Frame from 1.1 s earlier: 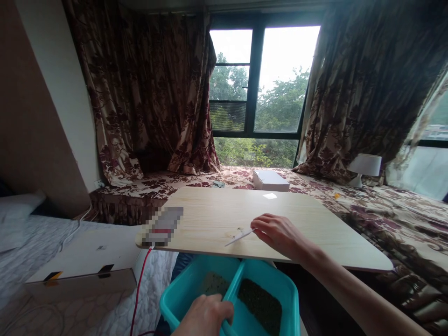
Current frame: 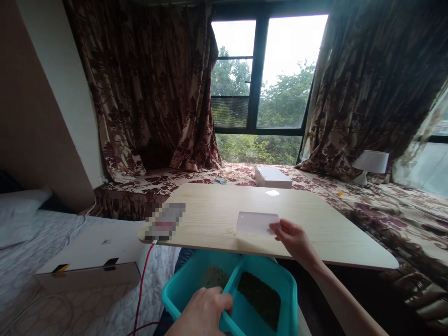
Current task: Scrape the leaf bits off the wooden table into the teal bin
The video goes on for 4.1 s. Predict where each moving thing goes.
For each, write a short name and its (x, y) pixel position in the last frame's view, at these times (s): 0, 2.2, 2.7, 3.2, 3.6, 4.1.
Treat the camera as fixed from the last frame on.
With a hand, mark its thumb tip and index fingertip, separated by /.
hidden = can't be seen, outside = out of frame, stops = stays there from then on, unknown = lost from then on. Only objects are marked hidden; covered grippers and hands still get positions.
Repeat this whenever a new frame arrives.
white plastic scraper card: (257, 224) (279, 215) (277, 216) stops
teal two-compartment bin: (232, 291) hidden (239, 291) (241, 297) (240, 287) (239, 289)
right hand: (269, 223)/(270, 231) (291, 220)/(288, 226) (290, 222)/(290, 229) stops

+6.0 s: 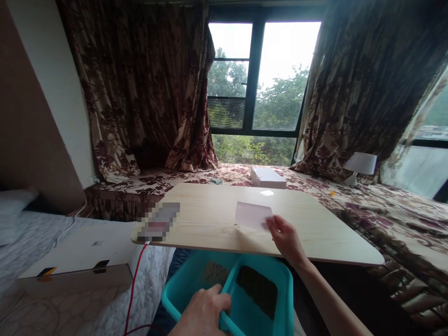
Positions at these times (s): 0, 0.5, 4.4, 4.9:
white plastic scraper card: (253, 217) (252, 216) (254, 220) (247, 223)
small leaf bits: (236, 224) (235, 226) (230, 230) (226, 231)
left hand: (227, 333)/(223, 325) (228, 335)/(222, 324) (223, 316)/(214, 315) (222, 327)/(217, 321)

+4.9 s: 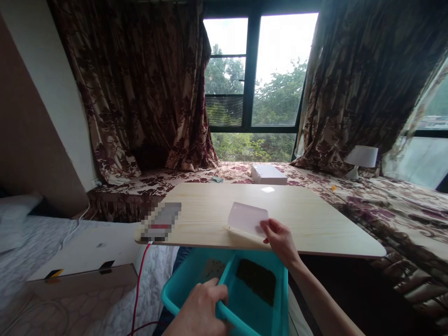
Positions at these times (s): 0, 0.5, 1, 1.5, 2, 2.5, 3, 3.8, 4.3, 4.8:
white plastic scraper card: (248, 219) (248, 219) (250, 225) (249, 223) (254, 221) (256, 220) (245, 211) (229, 217) (238, 223) (257, 209)
teal two-compartment bin: (227, 287) (227, 287) (227, 287) (227, 288) (227, 287) (227, 288) (217, 286) (196, 286) (194, 288) (233, 287)
small leaf bits: (228, 229) (230, 229) (230, 226) (229, 223) (229, 221) (229, 221) (229, 221) (216, 228) hidden hidden
left hand: (227, 322)/(221, 316) (227, 320)/(222, 316) (231, 322)/(223, 316) (228, 321)/(224, 315) (228, 326)/(223, 317) (227, 325)/(221, 315) (213, 317)/(210, 310) (195, 310)/(186, 305) (197, 308)/(187, 304) (233, 324)/(227, 316)
right hand: (261, 221)/(260, 227) (260, 219)/(259, 226) (262, 226)/(260, 233) (261, 224)/(259, 232) (267, 223)/(265, 228) (267, 222)/(264, 224) (256, 213)/(255, 220) (241, 213)/(242, 220) (252, 215)/(253, 222) (268, 210)/(267, 216)

